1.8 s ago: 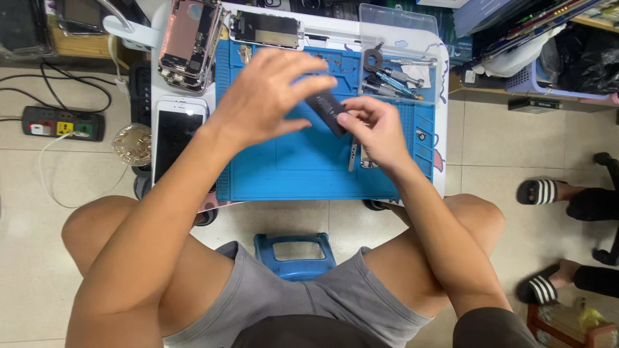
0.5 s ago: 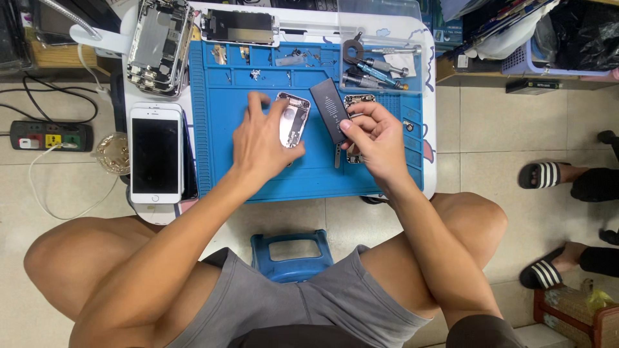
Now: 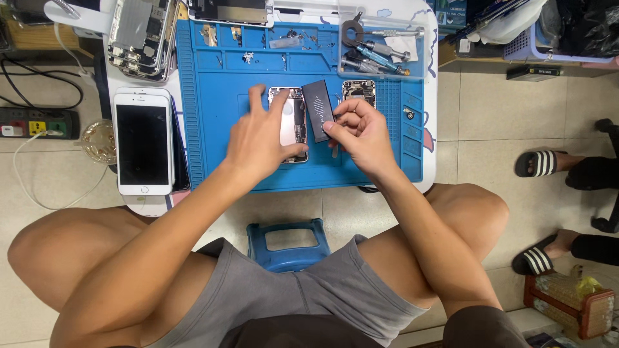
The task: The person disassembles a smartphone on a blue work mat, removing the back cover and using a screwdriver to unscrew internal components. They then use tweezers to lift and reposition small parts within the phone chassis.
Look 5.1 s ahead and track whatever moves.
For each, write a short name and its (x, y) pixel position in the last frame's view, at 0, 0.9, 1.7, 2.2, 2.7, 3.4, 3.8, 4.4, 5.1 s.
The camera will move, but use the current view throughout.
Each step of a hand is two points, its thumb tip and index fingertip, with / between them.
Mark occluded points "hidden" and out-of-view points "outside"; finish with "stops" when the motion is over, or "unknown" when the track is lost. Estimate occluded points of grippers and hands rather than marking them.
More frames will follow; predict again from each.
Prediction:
black phone battery: (318, 110) (280, 130) stops
left hand: (305, 150)/(283, 94) (272, 150)/(261, 102) (281, 152)/(278, 106) (280, 150)/(277, 105) (281, 151)/(278, 105) (281, 151)/(276, 108) (281, 151)/(276, 108) (279, 152)/(284, 104) (278, 151)/(280, 104)
right hand: (325, 126)/(335, 114) (288, 139)/(288, 135) (287, 138)/(285, 132) (298, 125)/(301, 124) (296, 131)/(300, 123) (296, 131)/(300, 123) (299, 130)/(299, 124) (301, 132)/(301, 132) (304, 128)/(304, 134)

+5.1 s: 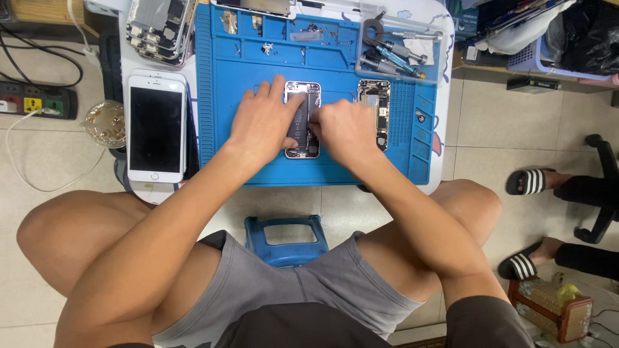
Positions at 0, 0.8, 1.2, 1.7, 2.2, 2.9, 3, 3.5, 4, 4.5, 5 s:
black phone battery: (299, 121) (300, 122) (299, 120) (295, 115) (288, 120) (327, 92) (332, 92) outside outside outside (145, 4)
rose-silver phone chassis: (303, 120) (304, 121) (303, 121) (298, 125) (292, 124) (335, 91) (340, 93) outside outside (168, 0) (154, 10)
left hand: (293, 144)/(299, 97) (292, 147)/(296, 93) (293, 148)/(298, 94) (295, 138)/(292, 82) (295, 117)/(289, 80) (344, 138)/(329, 64) (332, 147)/(333, 60) (205, 20)/outside (199, 24)/outside (246, 36)/outside (289, 101)/(291, 65)
right hand: (321, 123)/(321, 129) (318, 126)/(321, 120) (315, 135)/(318, 115) (308, 136)/(315, 117) (319, 129)/(313, 120) (339, 100)/(344, 96) (347, 95)/(354, 90) (376, 99)/(383, 83) (393, 89)/(396, 80) (386, 114)/(393, 119) (407, 112)/(409, 114)

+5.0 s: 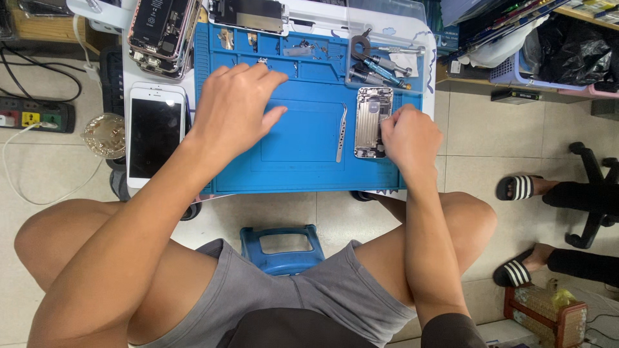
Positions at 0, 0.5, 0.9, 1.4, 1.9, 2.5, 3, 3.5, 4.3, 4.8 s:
gold phone chassis: (372, 123) (309, 147) (305, 150) (305, 151) (310, 149) stops
curved metal tweezers: (341, 134) (341, 134) (338, 123) (333, 120) (332, 131) (328, 130) (322, 129) (324, 131) (327, 127) (348, 118)
tiny black phone part: hidden hidden hidden hidden hidden hidden hidden hidden (305, 126) (291, 96)
left hand: (282, 111)/(283, 77) (291, 136)/(292, 108) (288, 145)/(285, 120) (302, 160)/(297, 132) (307, 168)/(297, 132) (307, 168)/(300, 132) (307, 168)/(299, 131) (307, 169)/(299, 131) (302, 136)/(305, 125) (292, 90)/(295, 83)
right hand: (394, 121)/(396, 123) (331, 144)/(334, 151) (336, 122)/(347, 127) (338, 122)/(346, 120) (330, 129)/(325, 125) (322, 130)/(318, 127) (317, 128)/(312, 125) (316, 129)/(312, 126) (321, 129)/(314, 126) (338, 116)/(332, 112)

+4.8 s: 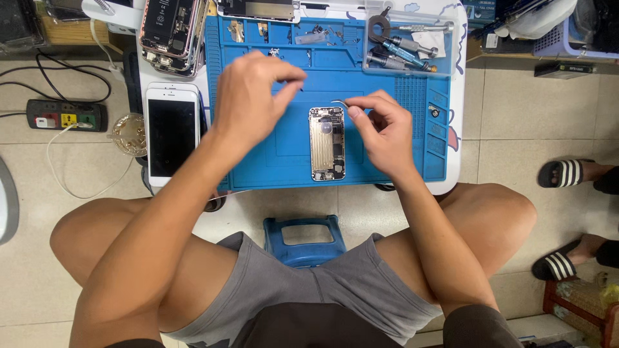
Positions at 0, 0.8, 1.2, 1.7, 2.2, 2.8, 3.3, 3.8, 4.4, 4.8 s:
curved metal tweezers: (360, 110) (366, 119) (377, 118) (368, 112) (366, 113) (367, 130) stops
blue precision screwdriver: (404, 54) (404, 54) (404, 54) (404, 54) (404, 54) (404, 54) (398, 52) (452, 67) (384, 95) (371, 106)
left hand: (302, 82)/(305, 75) (225, 52)/(240, 54) (263, 71)/(260, 62) (314, 140)/(313, 117) (315, 144)/(320, 119) (313, 150)/(320, 125) (330, 144)/(330, 114) (342, 146)/(333, 115) stops
right hand: (351, 107)/(345, 103) (358, 120)/(352, 110) (362, 118)/(364, 104) (366, 115)/(366, 95) (361, 125)/(362, 100) (452, 42)/(444, 37) (417, 52)/(413, 58) (435, 51)/(431, 52) (373, 95)/(381, 97) (360, 106)/(367, 106)

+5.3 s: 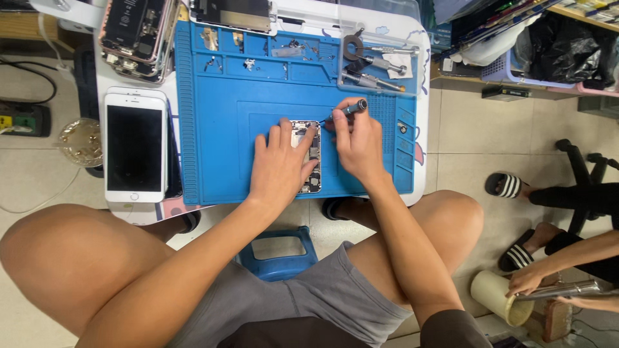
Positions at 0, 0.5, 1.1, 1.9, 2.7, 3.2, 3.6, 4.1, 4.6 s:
blue precision screwdriver: (346, 111) (341, 113) (331, 112) (338, 115) stops
right hand: (337, 110)/(337, 111) (331, 112)/(334, 113) (328, 102)/(335, 106) (332, 108)/(329, 97) (330, 114)/(333, 105) (328, 112)/(330, 103) (330, 119)/(332, 107) (332, 123)/(334, 111) (335, 121)/(337, 111)

